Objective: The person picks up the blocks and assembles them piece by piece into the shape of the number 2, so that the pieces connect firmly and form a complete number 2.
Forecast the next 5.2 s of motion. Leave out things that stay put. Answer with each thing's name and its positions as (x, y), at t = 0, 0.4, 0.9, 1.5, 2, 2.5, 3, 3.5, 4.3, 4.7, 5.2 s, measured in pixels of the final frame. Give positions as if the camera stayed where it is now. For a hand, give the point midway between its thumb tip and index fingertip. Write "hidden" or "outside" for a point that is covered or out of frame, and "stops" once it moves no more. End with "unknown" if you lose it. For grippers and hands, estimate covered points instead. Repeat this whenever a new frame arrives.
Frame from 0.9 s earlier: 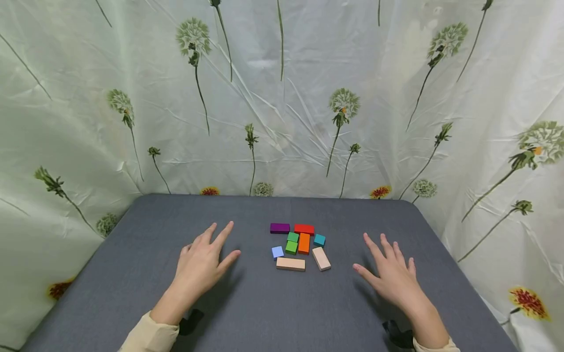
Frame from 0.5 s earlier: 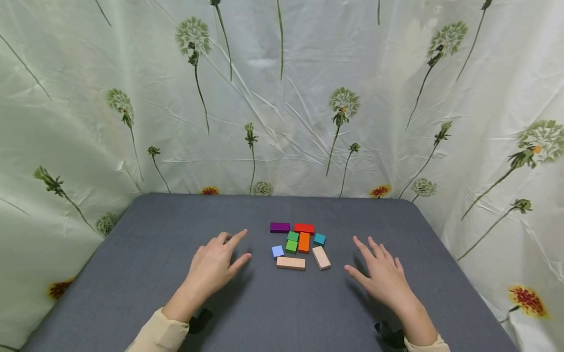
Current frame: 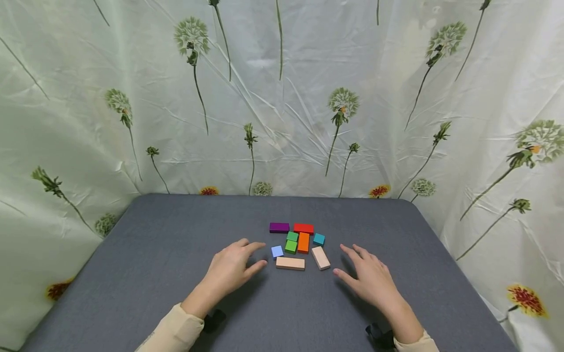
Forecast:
long natural wood block: (290, 263) (290, 263) (290, 263) (291, 264) (291, 264) (291, 263) (290, 264) (288, 268) (280, 281) (276, 286) (275, 287)
left hand: (263, 257) (274, 262) (279, 265) (280, 267) (279, 267) (277, 267) (276, 268) (273, 273) (265, 287) (260, 294) (258, 295)
right hand: (335, 261) (328, 266) (326, 267) stops

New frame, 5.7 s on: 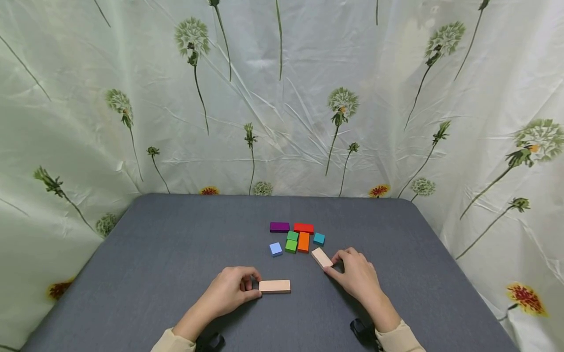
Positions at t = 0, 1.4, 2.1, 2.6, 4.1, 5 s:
short natural wood block: (322, 258) (323, 268) (323, 272) (321, 275) (310, 284) (305, 288)
right hand: (328, 270) (331, 274) (332, 276) (329, 279) (318, 287) (312, 291)

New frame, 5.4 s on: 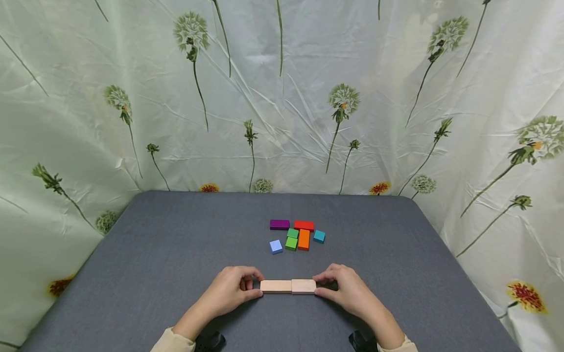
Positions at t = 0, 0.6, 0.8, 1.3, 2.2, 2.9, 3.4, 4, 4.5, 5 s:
right hand: (311, 290) (311, 290) (311, 290) (311, 290) (312, 293) (311, 293) (311, 293) (316, 284) (321, 262) (314, 247)

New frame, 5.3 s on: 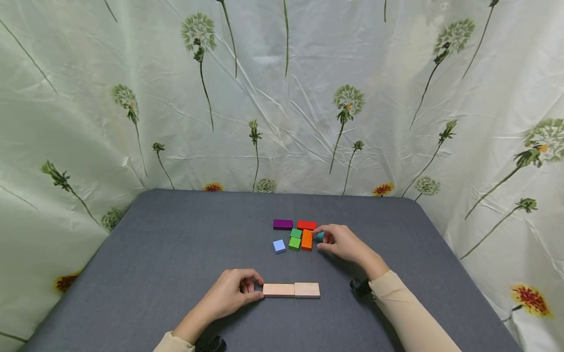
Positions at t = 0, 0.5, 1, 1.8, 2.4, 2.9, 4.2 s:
orange block: (307, 240) (307, 240) (307, 240) (306, 244) (304, 248) (305, 249) (292, 251)
right hand: (313, 243) (307, 241) (307, 242) (307, 246) (305, 248) (307, 246) (294, 248)

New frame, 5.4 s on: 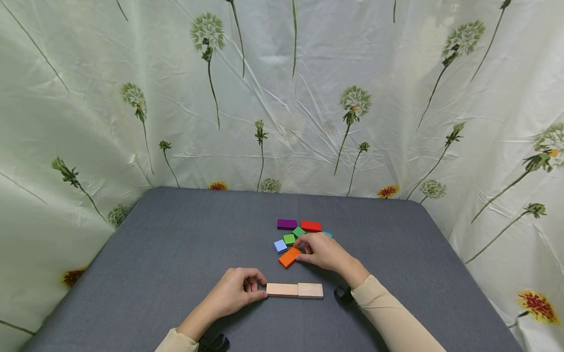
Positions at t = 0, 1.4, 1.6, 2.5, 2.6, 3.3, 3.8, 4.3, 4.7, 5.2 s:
orange block: (290, 257) (275, 268) stops
right hand: (293, 255) (278, 266) (277, 267) (275, 269) (275, 269) (280, 264) (292, 254) (305, 242) (311, 234) (313, 230)

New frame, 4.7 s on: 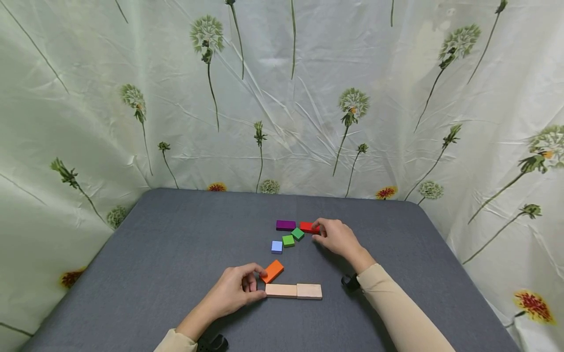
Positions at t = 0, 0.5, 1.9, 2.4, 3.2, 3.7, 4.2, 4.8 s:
red block: (308, 227) (309, 228) (314, 238) (311, 243) (302, 244) (296, 244) stops
right hand: (310, 235) (312, 231) (318, 240) (314, 244) (305, 245) (299, 245) stops

